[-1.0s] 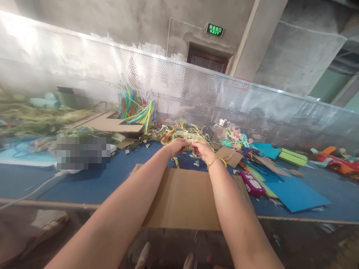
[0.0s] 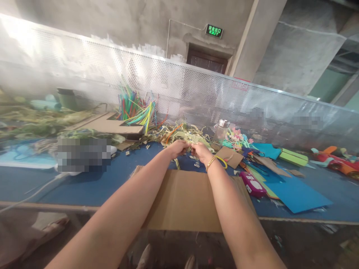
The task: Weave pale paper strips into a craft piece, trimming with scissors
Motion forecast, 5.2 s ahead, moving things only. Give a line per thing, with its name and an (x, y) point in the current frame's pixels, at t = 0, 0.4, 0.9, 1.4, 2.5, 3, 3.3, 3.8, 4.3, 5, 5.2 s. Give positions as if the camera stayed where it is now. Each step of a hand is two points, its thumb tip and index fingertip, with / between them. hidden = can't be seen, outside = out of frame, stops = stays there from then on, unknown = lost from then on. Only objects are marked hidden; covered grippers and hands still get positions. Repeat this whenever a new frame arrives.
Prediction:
small woven pale strip piece: (189, 147) (190, 145) (193, 142) (197, 142) (190, 143) (192, 142) (189, 141) (188, 139) (192, 140) (189, 138) (187, 139)
left hand: (193, 145)/(188, 147) (192, 144)/(188, 145) (194, 148)/(188, 147) (189, 145)/(187, 144) (192, 146)/(188, 148) (193, 144)/(189, 145) (191, 143)/(188, 144) (191, 145)/(189, 145) (188, 149)/(188, 149) (192, 139)/(190, 140) (190, 137)/(186, 139)
right hand: (189, 144)/(191, 147) (192, 142)/(192, 144) (192, 140)/(194, 142) (198, 137)/(200, 140) unknown

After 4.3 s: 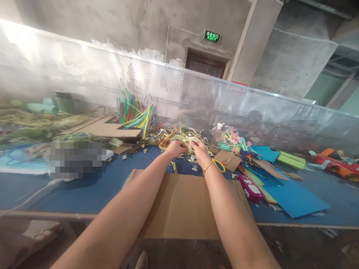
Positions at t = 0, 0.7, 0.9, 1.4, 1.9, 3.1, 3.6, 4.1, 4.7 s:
small woven pale strip piece: (190, 144) (187, 142) (185, 143) (171, 133) (183, 141) (188, 142) (189, 142) (188, 141) (185, 144)
left hand: (186, 153)/(186, 153) (190, 143)/(188, 144) (188, 141)/(184, 143) (177, 133)/(173, 135) (188, 141)/(184, 142) (191, 146)/(188, 147) (189, 143)/(186, 143) stops

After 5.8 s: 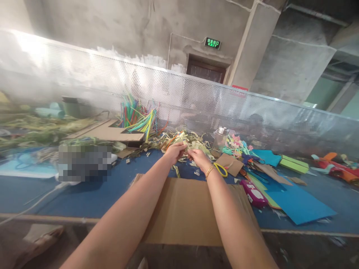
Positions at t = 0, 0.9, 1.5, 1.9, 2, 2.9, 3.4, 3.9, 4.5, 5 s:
right hand: (187, 149)/(187, 156) (192, 149)/(192, 152) (190, 150)/(191, 153) (190, 150)/(191, 153) (190, 150)/(191, 153) (192, 152)/(193, 153) (191, 152)/(194, 153) (190, 152)/(193, 151) (192, 144)/(194, 147) (182, 154)/(184, 158)

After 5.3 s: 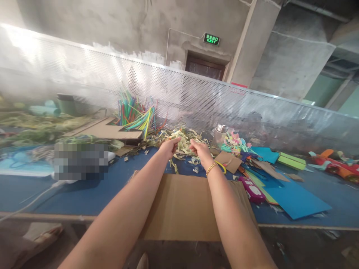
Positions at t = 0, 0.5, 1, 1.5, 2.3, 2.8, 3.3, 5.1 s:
small woven pale strip piece: (181, 140) (189, 147) (186, 143) (187, 143) (186, 141) (184, 140) (188, 147) (207, 134)
left hand: (182, 137)/(176, 141) (191, 146)/(186, 147) unknown
right hand: (189, 142)/(188, 149) (188, 146)/(189, 149) (188, 147)/(189, 150) (185, 148)/(186, 149) (184, 150)/(186, 152) (183, 151)/(185, 153) (186, 148)/(187, 151) (205, 141)/(204, 145)

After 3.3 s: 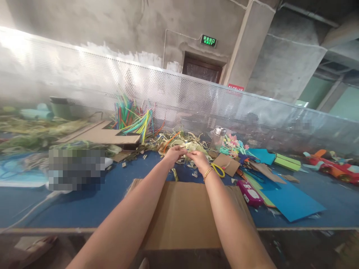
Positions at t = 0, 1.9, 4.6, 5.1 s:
small woven pale strip piece: (187, 152) (206, 138) (185, 127) hidden
left hand: (189, 152)/(186, 149) (192, 163)/(193, 162) (193, 172)/(196, 171) (196, 176)/(198, 174)
right hand: (185, 153)/(186, 156) (204, 145)/(203, 149) (186, 132)/(186, 134) (170, 146)/(172, 147)

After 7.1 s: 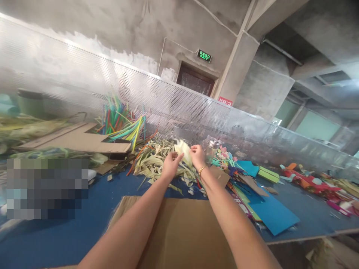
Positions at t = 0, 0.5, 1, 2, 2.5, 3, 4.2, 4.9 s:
broad pale husk leaf: (183, 151) (183, 155) (182, 157) (180, 150) (174, 153) hidden (168, 153) (163, 151)
left hand: (183, 155)/(179, 155) (179, 159)/(170, 151) (179, 159)/(173, 155) (181, 164)/(178, 159) (187, 160)/(192, 153) unknown
right hand: (190, 150)/(191, 149) (192, 157)/(194, 155) (185, 162)/(184, 161) (184, 162)/(183, 166) (182, 159)/(180, 158) unknown

